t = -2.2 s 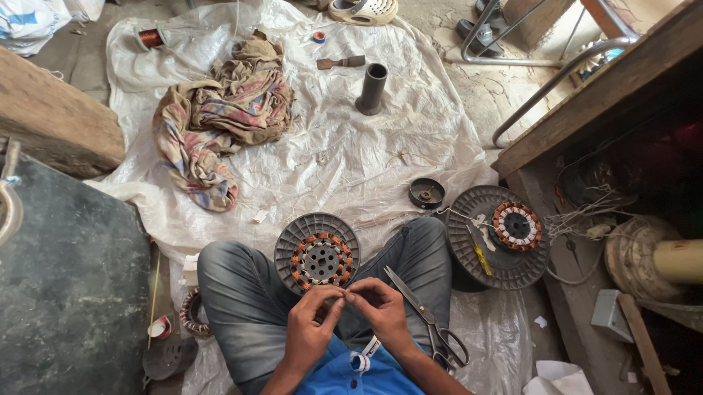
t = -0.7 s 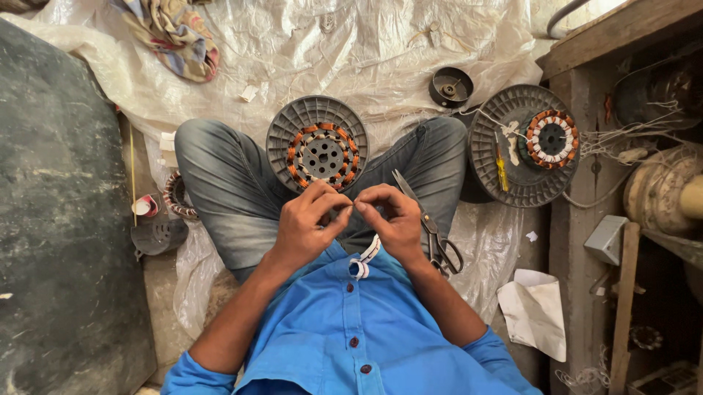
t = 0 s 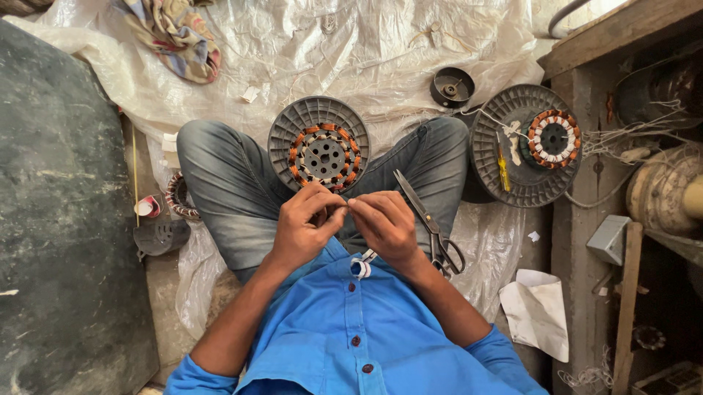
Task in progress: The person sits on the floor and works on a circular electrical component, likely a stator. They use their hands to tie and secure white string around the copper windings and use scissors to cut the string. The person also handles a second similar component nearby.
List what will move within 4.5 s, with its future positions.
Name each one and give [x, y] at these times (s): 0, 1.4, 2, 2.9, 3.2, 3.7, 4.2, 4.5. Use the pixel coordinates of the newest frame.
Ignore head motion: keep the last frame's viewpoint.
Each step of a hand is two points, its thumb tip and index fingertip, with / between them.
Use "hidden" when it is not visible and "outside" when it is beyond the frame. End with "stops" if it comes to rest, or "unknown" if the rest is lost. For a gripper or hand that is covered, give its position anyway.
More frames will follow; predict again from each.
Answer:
short thin twisted wire: [347, 203] [348, 222] [351, 222] [349, 220] [352, 221] [355, 223] [347, 217] [350, 223]
left hand: [343, 210]/[342, 203] [344, 228]/[345, 220] [345, 227]/[346, 219] [345, 230]/[345, 223] [347, 227]/[347, 219] [349, 228]/[350, 221] [344, 223]/[343, 216] [346, 229]/[345, 220]
right hand: [352, 208]/[353, 199] [352, 225]/[354, 217] [355, 222]/[358, 218] [358, 236]/[358, 225] [355, 225]/[357, 217] [356, 224]/[358, 227] [350, 222]/[351, 213] [355, 227]/[357, 224]

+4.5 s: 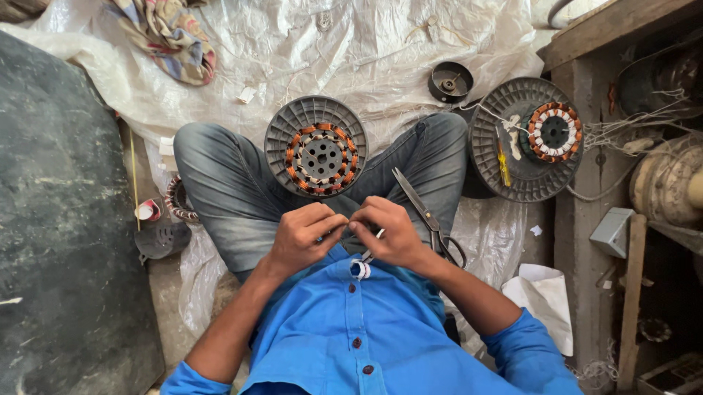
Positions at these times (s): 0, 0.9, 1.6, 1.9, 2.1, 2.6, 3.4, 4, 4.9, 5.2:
left hand: [345, 228]/[344, 219] [344, 223]/[343, 217] [342, 220]/[340, 214] [341, 221]/[340, 213] [344, 224]/[341, 217] [341, 220]/[340, 214] [348, 223]/[347, 218] [339, 220]/[337, 214] [345, 219]/[342, 213] [337, 215]/[335, 209]
right hand: [354, 226]/[356, 222] [352, 222]/[354, 217] [350, 219]/[351, 210] [352, 220]/[349, 209] [352, 224]/[353, 220] [357, 225]/[356, 211] [361, 219]/[357, 225] [348, 220]/[351, 214] [350, 219]/[351, 216] [349, 218]/[353, 205]

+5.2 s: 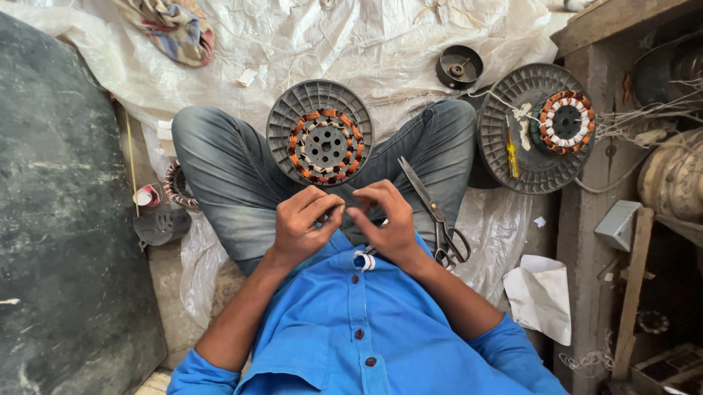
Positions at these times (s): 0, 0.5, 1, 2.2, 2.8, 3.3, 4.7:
large black-handled scissors: [435, 212] [435, 212] [435, 212] [435, 212] [435, 212] [435, 212] [419, 213]
short thin twisted wire: [345, 203] [349, 211] [347, 205] [345, 207] [349, 201] [357, 204] [382, 159]
left hand: [340, 207]/[338, 201] [344, 214]/[342, 208] [341, 210]/[338, 204] [338, 209]/[336, 205] [344, 205]/[341, 201] [349, 213]/[350, 201] [376, 163]/[376, 159]
right hand: [352, 209]/[357, 197] [354, 210]/[351, 218] [351, 210]/[354, 207] [354, 205]/[354, 218] [351, 205]/[354, 199] [363, 211]/[363, 213] [406, 254]/[430, 212]

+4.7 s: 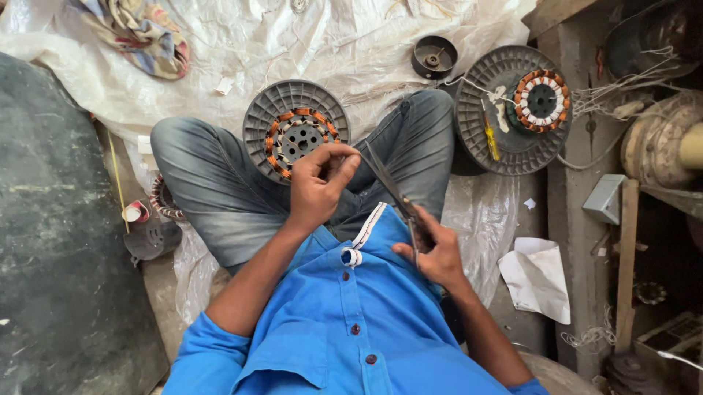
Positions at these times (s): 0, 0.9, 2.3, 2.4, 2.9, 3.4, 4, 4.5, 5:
short thin twisted wire: [360, 155] [365, 154] [329, 181] [330, 179] [336, 151] [347, 141] [341, 144] hidden hidden
long white string: hidden hidden hidden hidden hidden hidden hidden [307, 55] [296, 39]
left hand: [354, 159]/[354, 155] [359, 162]/[359, 156] [283, 168]/[286, 162] [280, 165]/[281, 160] [243, 133]/[242, 126] [415, 345]/[444, 326] [324, 50]/[319, 61] [223, 138]/[213, 132] [247, 150]/[239, 144]
right hand: [395, 248]/[416, 205] [388, 238]/[402, 199] [354, 193]/[346, 191] [356, 189]/[348, 187] [341, 157]/[341, 150] [356, 138]/[357, 133] [344, 149]/[346, 145] [350, 67]/[354, 65] [312, 76]/[315, 69]

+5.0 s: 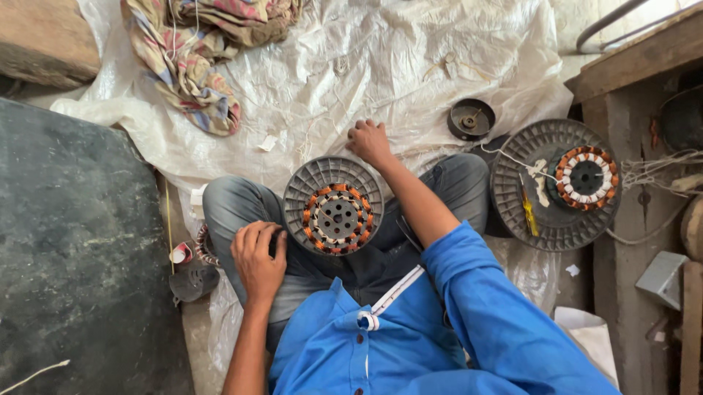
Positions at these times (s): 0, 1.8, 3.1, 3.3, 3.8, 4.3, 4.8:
long white string: [335, 115] [466, 96] [523, 112] [428, 152] [415, 159] [427, 156] [438, 146]
left hand: [285, 236]/[277, 231] [342, 110]/[347, 107] [262, 230]/[252, 218] [265, 230]/[254, 218] [261, 231]/[254, 221] stops
right hand: [348, 146]/[352, 139] [598, 49]/[605, 15] [564, 35]/[580, 28] [449, 106]/[445, 95] [422, 132]/[418, 129] [383, 168]/[378, 155] [451, 115]/[450, 113]

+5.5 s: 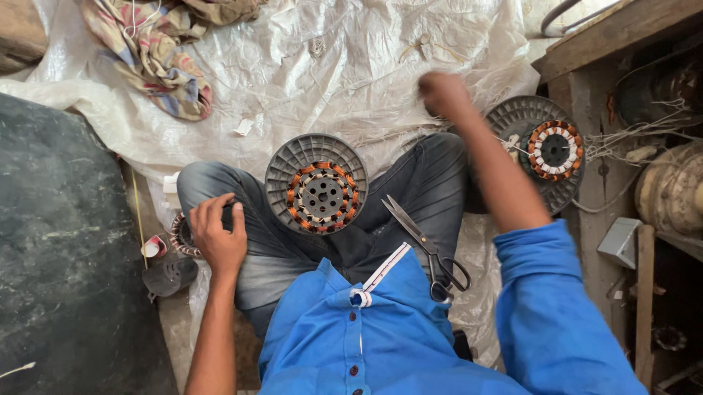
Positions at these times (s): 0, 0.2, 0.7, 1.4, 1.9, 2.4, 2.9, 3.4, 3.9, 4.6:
long white string: [406, 129] [469, 107] [350, 117] [335, 78] [376, 100] [456, 145] [407, 260] [395, 272] [451, 269] [324, 264]
left hand: [237, 204]/[231, 197] [238, 205]/[231, 197] [239, 200]/[233, 192] [231, 192]/[225, 184] [335, 130]/[337, 116] [187, 167]/[183, 158] [235, 225]/[231, 219] [353, 298]/[347, 285] [255, 257]/[248, 245] [302, 265]/[298, 258]
right hand: [427, 96]/[426, 89] [503, 41]/[502, 40] [341, 104]/[337, 94] [340, 80]/[336, 72] [434, 100]/[429, 96] outside [595, 265]/[607, 258] [446, 275]/[433, 268] [656, 313]/[665, 324] [354, 281]/[344, 273]

